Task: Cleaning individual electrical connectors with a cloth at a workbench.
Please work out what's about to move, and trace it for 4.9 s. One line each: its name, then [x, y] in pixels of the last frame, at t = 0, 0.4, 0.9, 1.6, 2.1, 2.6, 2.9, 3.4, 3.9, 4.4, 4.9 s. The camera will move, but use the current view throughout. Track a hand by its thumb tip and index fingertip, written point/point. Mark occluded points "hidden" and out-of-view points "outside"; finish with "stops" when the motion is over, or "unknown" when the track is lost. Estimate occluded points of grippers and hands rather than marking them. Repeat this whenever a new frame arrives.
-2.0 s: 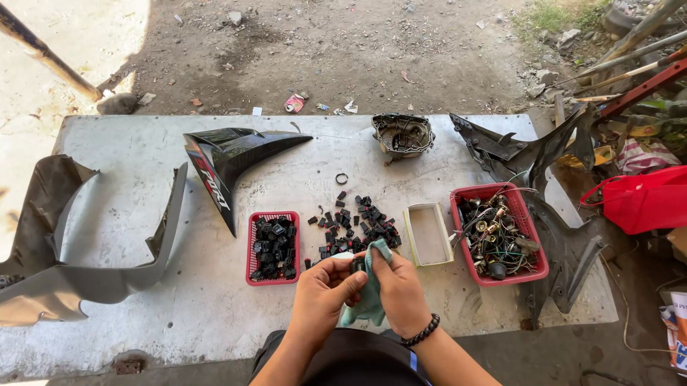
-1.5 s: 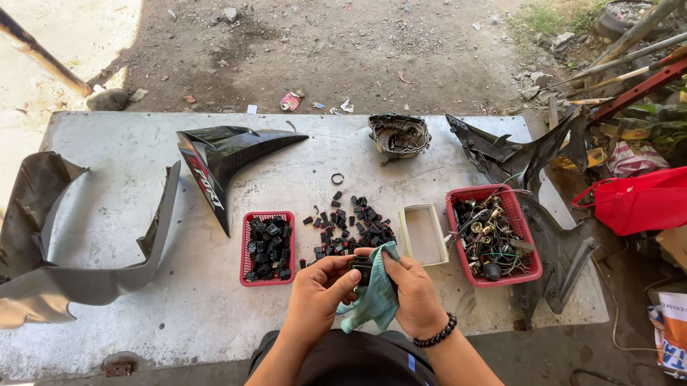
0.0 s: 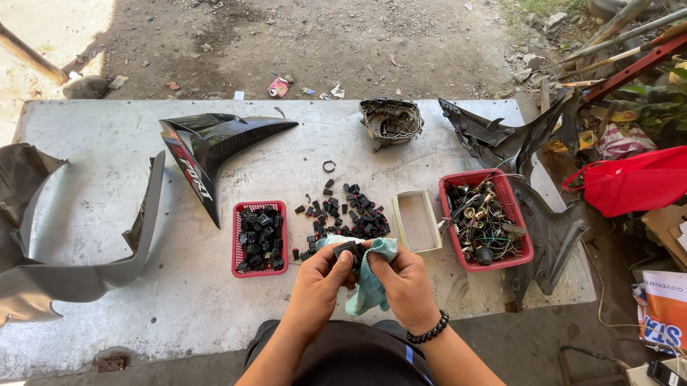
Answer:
black electrical connector: [350, 255] [356, 261] [360, 264] [354, 259] [348, 263] [346, 260] [349, 262] [348, 254] [350, 258] [355, 261] [359, 279]
left hand: [348, 255]/[360, 254] [363, 267]/[367, 273] [367, 275]/[370, 273] [357, 264]/[359, 256] [344, 255]/[351, 257] [350, 266]/[355, 260] [350, 266]/[357, 261] [342, 253]/[353, 250] [355, 267]/[359, 253] [360, 274]/[361, 260] [370, 295]/[370, 282]
right hand: [371, 260]/[364, 249] [373, 261]/[366, 260] [378, 255]/[370, 257] [378, 260]/[366, 254] [364, 264]/[355, 256] [364, 255]/[367, 266] [366, 252]/[368, 263] [377, 251]/[362, 252] [370, 255]/[369, 265] [374, 255]/[357, 250] [373, 272]/[377, 269]

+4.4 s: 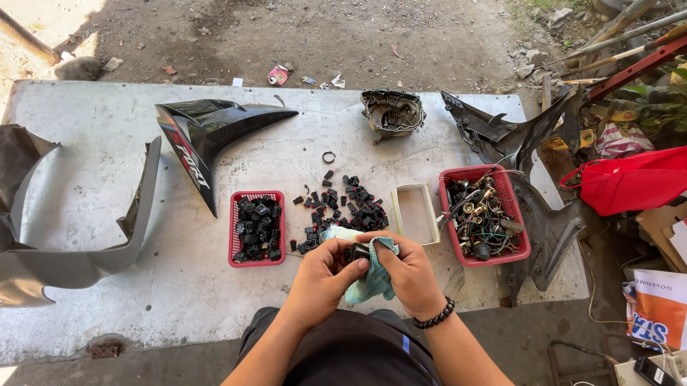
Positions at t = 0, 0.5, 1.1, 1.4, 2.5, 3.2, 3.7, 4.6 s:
light blue cloth: [374, 274] [379, 264] [377, 274] [377, 277] [379, 268] [363, 268] stops
black electrical connector: [357, 253] [361, 270] [352, 256] [351, 256] [353, 252] [343, 256] [345, 257] hidden
left hand: [362, 266]/[363, 251] [372, 286]/[373, 274] [359, 270]/[358, 250] [358, 270]/[356, 250] [358, 266]/[351, 242] [337, 235]/[355, 239] [341, 235]/[356, 238] [350, 235]/[360, 232]
right hand: [377, 247]/[360, 242] [375, 264]/[379, 261] [377, 254]/[368, 246] [375, 255]/[366, 247] [385, 237]/[371, 238] [360, 245]/[354, 239] [356, 244]/[350, 238] [367, 246]/[365, 248]

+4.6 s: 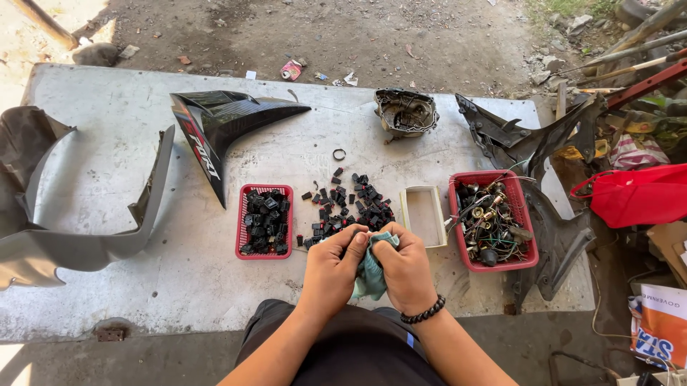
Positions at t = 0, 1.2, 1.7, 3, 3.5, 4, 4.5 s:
light blue cloth: [371, 269] [380, 254] [364, 244] [318, 227] [299, 239] [317, 250] [317, 246]
black electrical connector: hidden [363, 243] [349, 242] [282, 214] [307, 220] [329, 226] [348, 232]
left hand: [363, 234]/[372, 231] [366, 257]/[374, 226] [352, 253]/[359, 225] [283, 217]/[277, 220] [320, 232]/[321, 229] [347, 237]/[348, 236] [346, 236]/[343, 237]
right hand: [378, 246]/[375, 248] [379, 243]/[386, 239] [362, 240]/[363, 239] [294, 222]/[290, 223] [333, 232]/[333, 234] [352, 239]/[356, 235] [353, 234]/[354, 231]

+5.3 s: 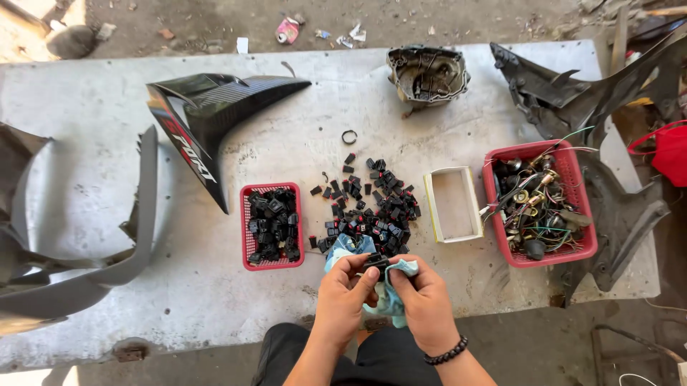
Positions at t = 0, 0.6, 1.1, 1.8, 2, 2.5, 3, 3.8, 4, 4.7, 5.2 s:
light blue cloth: [386, 292] [403, 323] [403, 325] [414, 301] [408, 321] [406, 333] [408, 331] [402, 324] [404, 332] [394, 327] [400, 329]
black electrical connector: [375, 265] [388, 289] [389, 299] [397, 304] [390, 296] [395, 300] [397, 309] [398, 311] [391, 287] [382, 278] [390, 284]
left hand: [373, 273]/[373, 260] [389, 313]/[387, 291] [395, 326]/[395, 290] [403, 332]/[399, 296] [395, 327]/[392, 290] [384, 318]/[390, 292] [387, 332]/[392, 303] [390, 328]/[394, 306] [387, 312]/[387, 283] [369, 291]/[378, 277] [386, 303]/[379, 287]
right hand: [393, 276]/[389, 265] [401, 313]/[385, 284] [410, 303]/[385, 280] [427, 284]/[395, 274] [417, 297]/[389, 271] [418, 315]/[398, 274] [423, 310]/[396, 273] [417, 302]/[406, 289] [408, 309]/[390, 265] [399, 312]/[384, 269] [411, 314]/[388, 274]

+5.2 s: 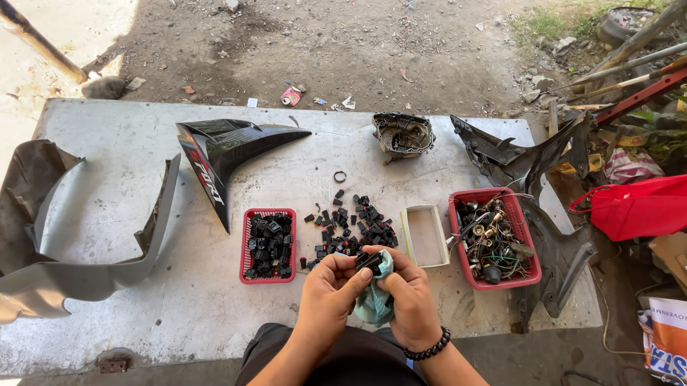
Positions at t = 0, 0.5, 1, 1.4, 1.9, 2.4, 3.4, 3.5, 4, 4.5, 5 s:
light blue cloth: [375, 294] [368, 294] [368, 288] [377, 280] [376, 284] [362, 278] [384, 291] [386, 293] [383, 298] [386, 299] [382, 288]
black electrical connector: [368, 263] [362, 262] [356, 262] [345, 262] [355, 275] [357, 278] [361, 283] [363, 283] [370, 277] [363, 269] [358, 272]
left hand: [365, 276]/[360, 267] [360, 275]/[356, 263] [355, 275]/[356, 255] [348, 271]/[353, 242] [363, 289]/[369, 265] [356, 291]/[355, 265] [363, 291]/[373, 264] [362, 293]/[372, 267] [371, 297]/[381, 263] [365, 277]/[370, 268] [362, 279]/[369, 274]
right hand: [383, 283]/[366, 252] [371, 285]/[361, 251] [361, 284]/[363, 258] [388, 259]/[382, 253] [373, 274]/[366, 257] [358, 288]/[359, 259] [376, 276]/[363, 263] [379, 271]/[362, 265] [387, 265]/[371, 267] [385, 274]/[374, 263] [379, 276]/[381, 283]

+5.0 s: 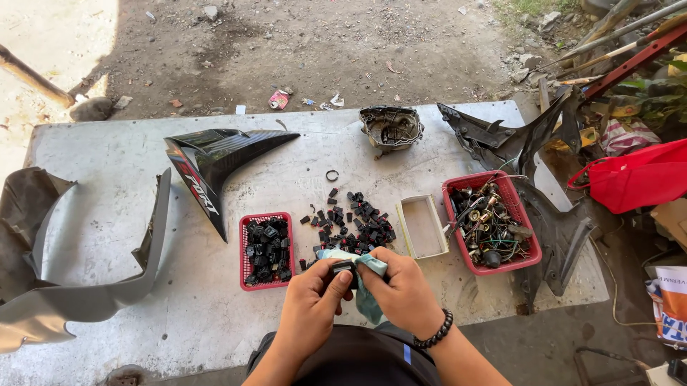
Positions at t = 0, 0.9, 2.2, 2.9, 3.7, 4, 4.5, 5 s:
light blue cloth: [367, 284] [379, 296] [366, 303] [371, 284] [365, 294] [365, 288] [360, 293] [360, 300]
black electrical connector: [342, 270] [352, 286] [345, 288] [334, 278] [338, 279] [336, 277] hidden hidden
left hand: [347, 277]/[354, 271] [357, 294]/[367, 286] [337, 278]/[341, 279] [322, 261]/[352, 260] [324, 264]/[341, 280] [309, 252]/[352, 265] [337, 266]/[346, 279] [346, 271]/[351, 278]
right hand: [364, 272]/[366, 279] [377, 295]/[367, 291] [364, 292]/[351, 292] [367, 271]/[379, 257] [368, 258]/[351, 262] [369, 264]/[366, 257] [359, 274]/[353, 267] [357, 286]/[351, 269]

